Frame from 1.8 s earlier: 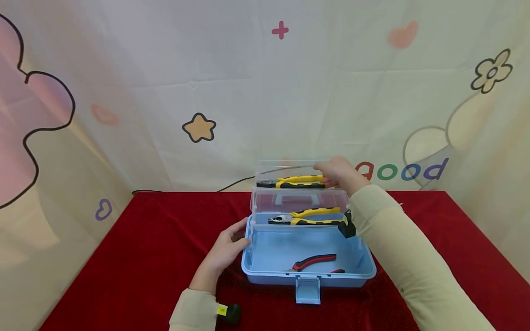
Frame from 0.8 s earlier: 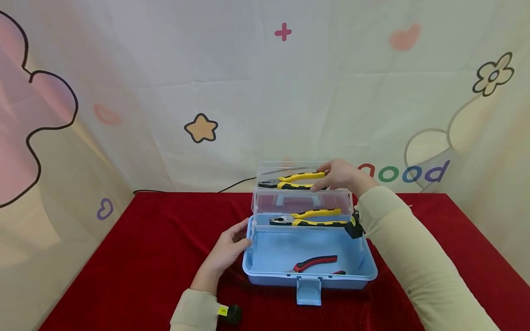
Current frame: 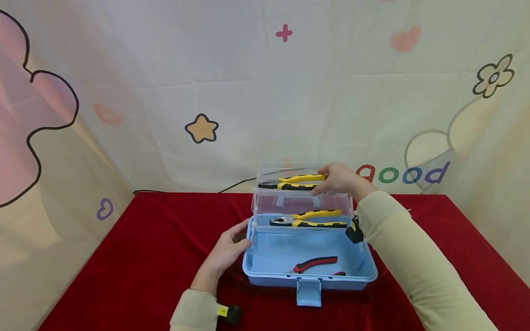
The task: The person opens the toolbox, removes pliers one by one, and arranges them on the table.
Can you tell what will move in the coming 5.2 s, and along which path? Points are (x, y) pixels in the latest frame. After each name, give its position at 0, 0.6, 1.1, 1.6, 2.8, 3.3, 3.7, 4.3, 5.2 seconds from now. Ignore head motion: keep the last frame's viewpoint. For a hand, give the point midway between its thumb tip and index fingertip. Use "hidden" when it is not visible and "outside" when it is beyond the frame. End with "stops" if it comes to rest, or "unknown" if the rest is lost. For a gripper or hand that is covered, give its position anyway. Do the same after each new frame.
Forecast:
yellow and black pliers: (293, 183) (293, 183) (293, 185) (294, 184) (299, 184) (306, 184) (312, 183) (319, 186) (334, 194)
right hand: (314, 181) (312, 180) (311, 188) (308, 189) (312, 185) (320, 185) (327, 185) (334, 189) (348, 198)

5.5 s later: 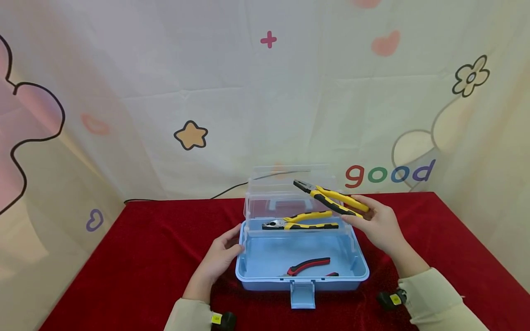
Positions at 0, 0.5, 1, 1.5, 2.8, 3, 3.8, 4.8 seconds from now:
yellow and black pliers: (330, 198) (338, 203) (348, 206) (361, 207) (383, 208) (386, 210) (390, 218) (392, 226)
right hand: (343, 203) (354, 210) (363, 214) (375, 215) (396, 216) (398, 217) (399, 222) (399, 228)

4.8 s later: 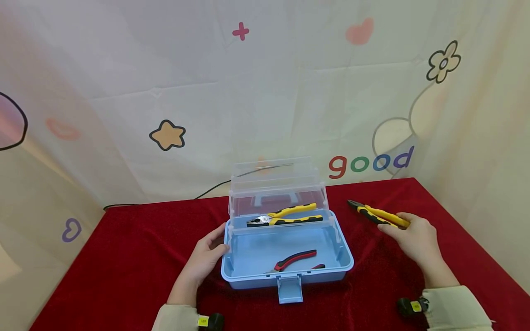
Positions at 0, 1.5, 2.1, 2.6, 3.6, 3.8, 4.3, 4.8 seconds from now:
yellow and black pliers: (375, 215) (373, 221) (369, 226) (365, 228) (366, 234) stops
right hand: (382, 216) (380, 228) (377, 237) (375, 242) (371, 240) (370, 236) (365, 227) (360, 223)

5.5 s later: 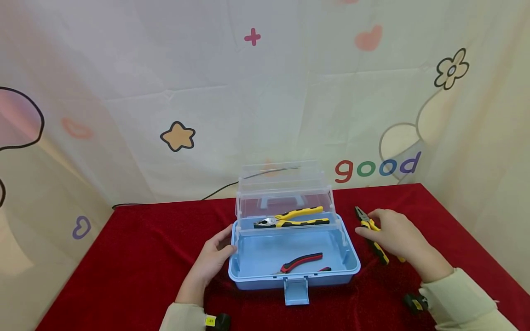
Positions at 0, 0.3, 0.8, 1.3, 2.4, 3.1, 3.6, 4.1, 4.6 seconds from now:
right hand: (358, 221) (354, 218) (346, 213) (339, 211) (318, 212) (311, 214) (305, 215) stops

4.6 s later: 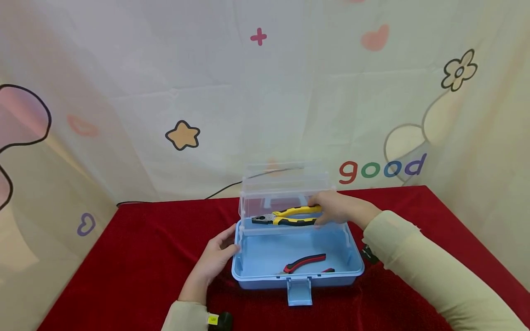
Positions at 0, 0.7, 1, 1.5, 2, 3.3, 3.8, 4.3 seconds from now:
yellow and black pliers: (289, 217) (293, 218) (293, 217) (294, 217) (299, 219) (321, 216) (329, 218) (336, 217)
right hand: (309, 214) (313, 222) (312, 218) (310, 216) (316, 218) (339, 218) (346, 219) (352, 220)

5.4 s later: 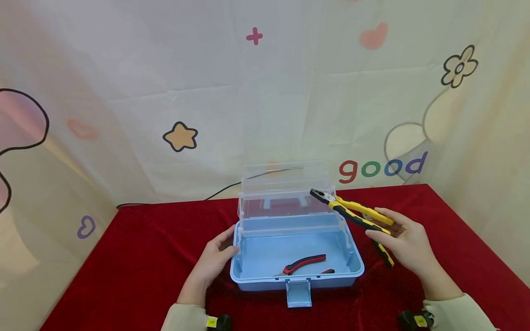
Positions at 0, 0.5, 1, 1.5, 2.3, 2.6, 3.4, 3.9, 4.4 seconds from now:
yellow and black pliers: (350, 211) (357, 208) (365, 206) (373, 204) (380, 204) (384, 205) (394, 209) (398, 211) (401, 217)
right hand: (366, 216) (374, 215) (382, 212) (387, 211) (393, 211) (396, 211) (402, 214) (406, 216) (408, 219)

